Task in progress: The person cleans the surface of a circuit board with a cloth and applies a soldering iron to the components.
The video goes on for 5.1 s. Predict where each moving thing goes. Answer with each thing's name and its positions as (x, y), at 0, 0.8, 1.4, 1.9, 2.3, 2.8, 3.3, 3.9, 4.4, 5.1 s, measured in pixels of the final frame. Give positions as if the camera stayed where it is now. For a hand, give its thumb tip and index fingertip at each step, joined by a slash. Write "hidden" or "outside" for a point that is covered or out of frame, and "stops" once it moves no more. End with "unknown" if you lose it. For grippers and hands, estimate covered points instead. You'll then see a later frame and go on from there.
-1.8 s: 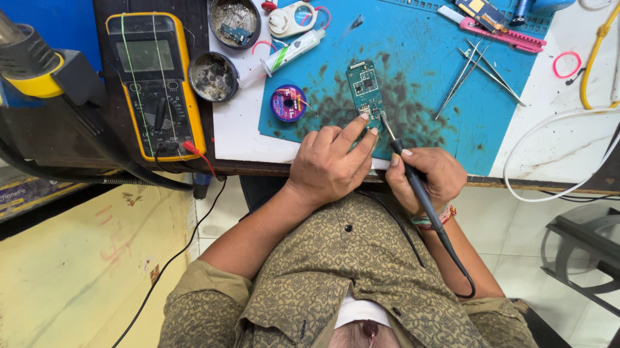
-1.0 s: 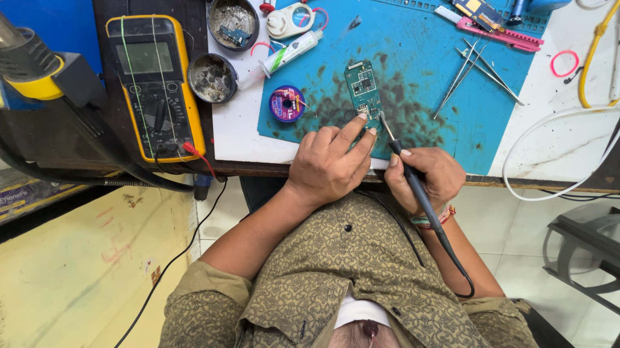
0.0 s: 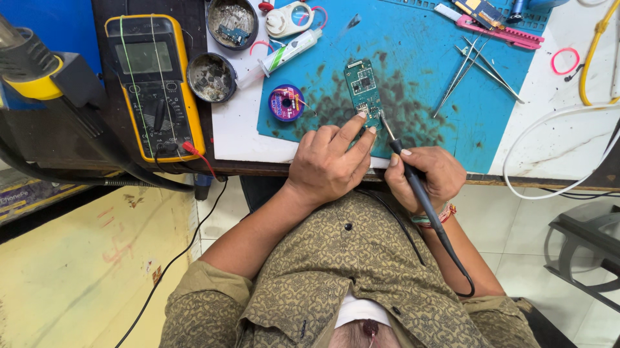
black soldering iron: (414, 180) (432, 177) (416, 181) (402, 181) (401, 181) (397, 178) (394, 178) (396, 178) (395, 178) (416, 178)
left hand: (367, 150)/(372, 128) (372, 135)/(357, 85) (357, 134)/(351, 90) (340, 143)/(341, 124) (344, 142)/(342, 125) (347, 143)/(349, 122) stops
right hand: (396, 154)/(406, 155) (417, 155)/(428, 147) (399, 159)/(409, 153) (385, 159)/(395, 155) (386, 159)/(395, 156) (380, 157)/(390, 153) (379, 158)/(388, 153) (378, 157)/(387, 153) (378, 157)/(387, 152) (398, 154)/(409, 149)

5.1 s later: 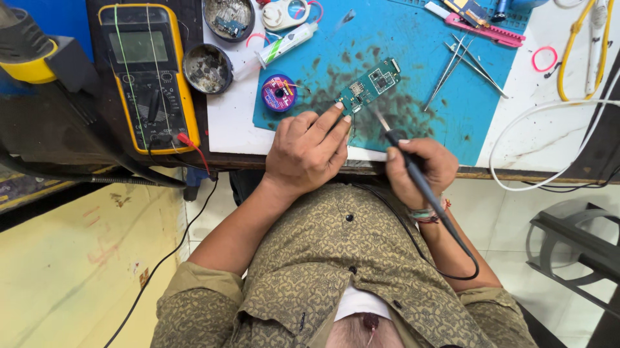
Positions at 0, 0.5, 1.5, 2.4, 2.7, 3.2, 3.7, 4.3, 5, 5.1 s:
black soldering iron: (412, 169) (424, 74) (414, 70) stops
small round black tin of parts: (207, 69) (207, 69) (207, 69) (330, 140) (331, 141) (331, 141) (329, 146) (321, 154) stops
curved metal tweezers: (447, 73) (474, 86) (533, 113) (408, 162) (385, 157) (381, 149) (369, 149) (363, 146) (366, 153) (363, 152)
left hand: (344, 138)/(346, 118) (343, 139)/(344, 121) (230, 101)/(180, 54) (347, 156)/(317, 116) (350, 156)/(319, 118) (349, 153)/(320, 119) (345, 161)/(321, 123) (332, 170)/(320, 135) (332, 176)/(322, 132) (332, 176)/(322, 132)
right hand: (393, 148)/(404, 143) (437, 78)/(428, 49) (514, 110)/(521, 108) (391, 160)/(395, 147) (366, 150)/(372, 142) (362, 142)/(368, 136) (352, 140)/(352, 136) (339, 146)/(342, 140) (347, 153)/(350, 145) (344, 151)/(347, 144)

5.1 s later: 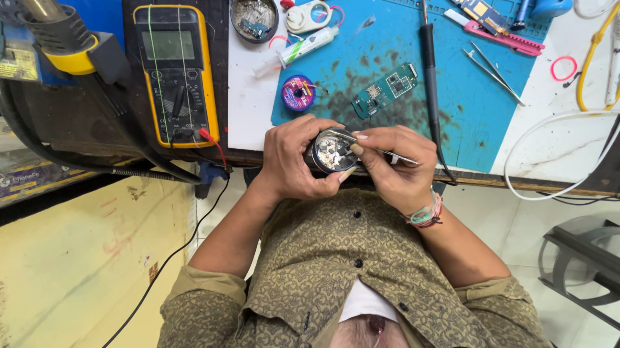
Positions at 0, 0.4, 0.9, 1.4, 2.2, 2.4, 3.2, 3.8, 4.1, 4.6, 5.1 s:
black soldering iron: (429, 70) (429, 70) (429, 70) (429, 70) (429, 70) (429, 70) (429, 70) (489, 85) (536, 97) (411, 155) (406, 168)
small round black tin of parts: (334, 152) (331, 152) (326, 157) (320, 161) (246, 104) (234, 94) stops
curved metal tweezers: (377, 149) (371, 146) (366, 144) (362, 146) (397, 154) (413, 158) (334, 136) (351, 139) (352, 136) stops
left hand: (344, 172)/(336, 129) (339, 175)/(337, 134) (325, 180)/(335, 138) (314, 183)/(331, 144) (278, 117)/(219, 77) (268, 108)/(205, 75) (351, 130)/(341, 127) (363, 130)/(352, 124) (366, 128)/(352, 126) (368, 127)/(354, 124) (365, 126)/(354, 121)
right hand: (357, 148)/(361, 140) (350, 149)/(354, 141) (345, 148)/(348, 141) (338, 153)/(343, 147) (375, 161)/(383, 150) (386, 153)/(403, 140) (395, 142)/(422, 116) (491, 123)/(485, 107) (497, 153)/(526, 126) (407, 154)/(419, 146) (395, 157)/(405, 157)

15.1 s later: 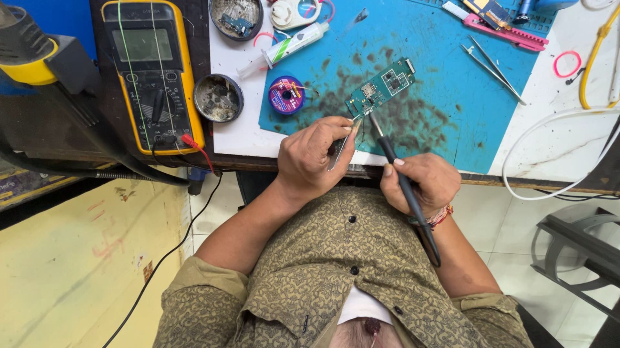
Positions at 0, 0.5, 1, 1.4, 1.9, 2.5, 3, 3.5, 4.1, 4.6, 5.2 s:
black soldering iron: (401, 176) (403, 175) (404, 176) (403, 175) (401, 175) (400, 177) (402, 175) (415, 172) (400, 177) stops
right hand: (391, 161)/(400, 164) (394, 161)/(403, 164) (394, 161)/(404, 165) (392, 161)/(401, 164) (391, 162)/(399, 164) (389, 163)/(398, 166) (390, 163)/(399, 165) (402, 159)/(411, 151) (382, 156)/(394, 156) stops

